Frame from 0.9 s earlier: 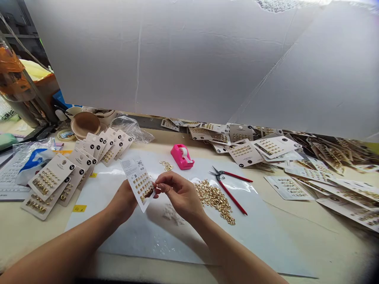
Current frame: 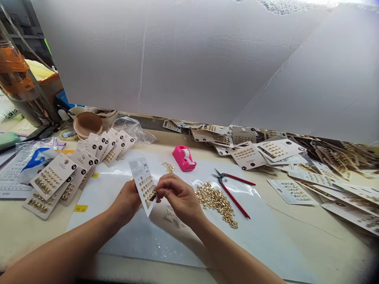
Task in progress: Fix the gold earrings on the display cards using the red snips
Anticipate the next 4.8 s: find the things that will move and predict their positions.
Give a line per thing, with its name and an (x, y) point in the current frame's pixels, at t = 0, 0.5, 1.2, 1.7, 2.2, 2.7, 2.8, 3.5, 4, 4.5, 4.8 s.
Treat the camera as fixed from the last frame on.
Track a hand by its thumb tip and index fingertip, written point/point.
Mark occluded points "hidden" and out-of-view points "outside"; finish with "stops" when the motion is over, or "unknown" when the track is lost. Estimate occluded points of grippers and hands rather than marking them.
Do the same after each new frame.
white display card of gold earrings: (144, 185) (144, 185) (149, 186) (154, 196) (160, 175) (159, 167) (157, 168) (159, 217) (160, 176) (160, 173) (148, 187)
left hand: (161, 190)/(163, 186) (162, 193)/(162, 193) (158, 191)/(158, 187) (150, 196)/(151, 197) (151, 184)/(147, 185) (147, 179)/(142, 173) (148, 181)/(143, 173) (139, 189)/(142, 198) (149, 187)/(147, 184) (151, 186)/(148, 180) (158, 213)/(151, 170)
right hand: (158, 189)/(157, 191) (155, 192)/(155, 194) (159, 190)/(158, 191) (161, 197)/(160, 200) (167, 180)/(162, 185) (169, 176)/(163, 178) (169, 177)/(161, 177) (182, 192)/(177, 197) (173, 191)/(173, 195) (173, 188)/(173, 192) (167, 206)/(160, 209)

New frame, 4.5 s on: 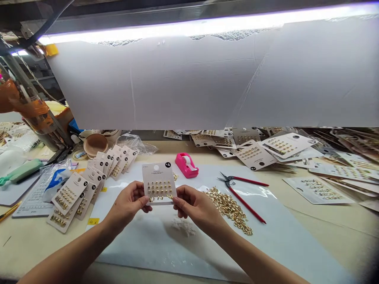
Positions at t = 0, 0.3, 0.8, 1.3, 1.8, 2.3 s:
white display card of gold earrings: (159, 183) (150, 197) (157, 210) (156, 212) (158, 212) (152, 226)
left hand: (151, 196)/(150, 190) (158, 220)/(152, 181) (147, 208)/(171, 219) (149, 208)/(167, 211) (151, 207)/(170, 207) (148, 204)/(168, 218)
right hand: (172, 196)/(174, 200) (168, 214)/(163, 217) (179, 201)/(170, 195) (174, 207)/(163, 196) (174, 202)/(165, 197) (167, 212)/(164, 215)

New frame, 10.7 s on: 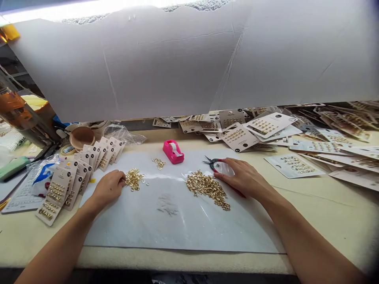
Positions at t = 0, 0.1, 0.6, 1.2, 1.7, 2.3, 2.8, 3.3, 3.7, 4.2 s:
white display card of gold earrings: (239, 138) (239, 138) (239, 138) (238, 129) (221, 148) (182, 198) (167, 193) (154, 162) (136, 153) (126, 151)
left hand: (122, 181)/(125, 182) (121, 179)/(124, 177) (126, 185)/(127, 184) (138, 182)/(144, 180) (140, 184)/(145, 178) (180, 198)/(178, 191) (159, 191)/(160, 194) (158, 175)/(155, 165) (145, 166)/(138, 155) (137, 162)/(128, 152)
right hand: (215, 171)/(218, 161) (214, 171)/(218, 161) (231, 153)/(228, 153) (215, 121)/(215, 122) (236, 144)/(242, 150) (179, 172)/(176, 175) (175, 181)/(179, 183) (171, 166)/(174, 167) (191, 173)/(184, 177) (163, 171)/(160, 176)

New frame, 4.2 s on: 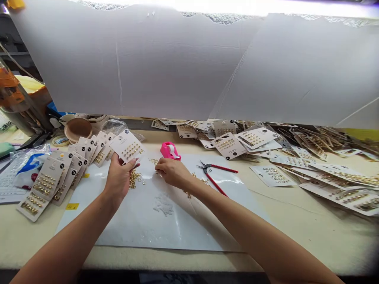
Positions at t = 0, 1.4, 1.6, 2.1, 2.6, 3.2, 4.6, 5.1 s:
white display card of gold earrings: (127, 146) (152, 159) (152, 160) (154, 161) (165, 165) (160, 166) (156, 159) (160, 161)
left hand: (138, 158)/(129, 148) (158, 174)/(153, 160) (158, 174)/(154, 161) (157, 174)/(152, 160) (165, 178)/(161, 162) (161, 180)/(161, 177) (163, 173)/(161, 163) (165, 176)/(164, 165)
right hand: (160, 170)/(157, 175) (164, 175)/(159, 177) (164, 177)/(158, 179) (167, 172)/(169, 172) (162, 183)/(159, 180) (167, 179)/(164, 179) (193, 173)/(188, 176) (185, 172)/(184, 177)

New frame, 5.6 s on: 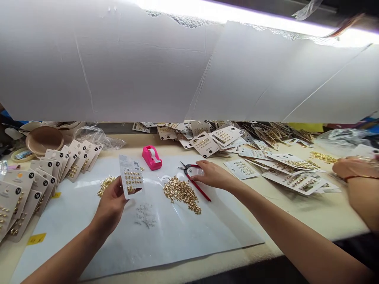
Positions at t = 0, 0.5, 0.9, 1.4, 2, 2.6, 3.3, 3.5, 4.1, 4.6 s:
white display card of gold earrings: (131, 176) (131, 175) (131, 176) (131, 175) (134, 177) (135, 180) (134, 180) (134, 181) (137, 183) (138, 184)
red-handled snips: (194, 174) (194, 174) (190, 171) (184, 175) (178, 172) (153, 189) (149, 189) (146, 191) (151, 195) (153, 196)
left hand: (139, 188)/(138, 175) (140, 190)/(137, 175) (138, 190)/(137, 175) (139, 188)/(138, 175) (139, 188)/(139, 176) (140, 196)/(141, 178) (138, 193)/(139, 190) (135, 196)/(138, 192) (137, 201)/(142, 195) (141, 193)/(141, 192)
right hand: (192, 175)/(194, 167) (193, 179)/(193, 170) (191, 176)/(186, 168) (185, 185)/(182, 173) (178, 185)/(174, 173) (162, 206)/(158, 187) (159, 206)/(156, 190) (158, 206)/(155, 192) (161, 208)/(157, 198) (164, 205)/(155, 183)

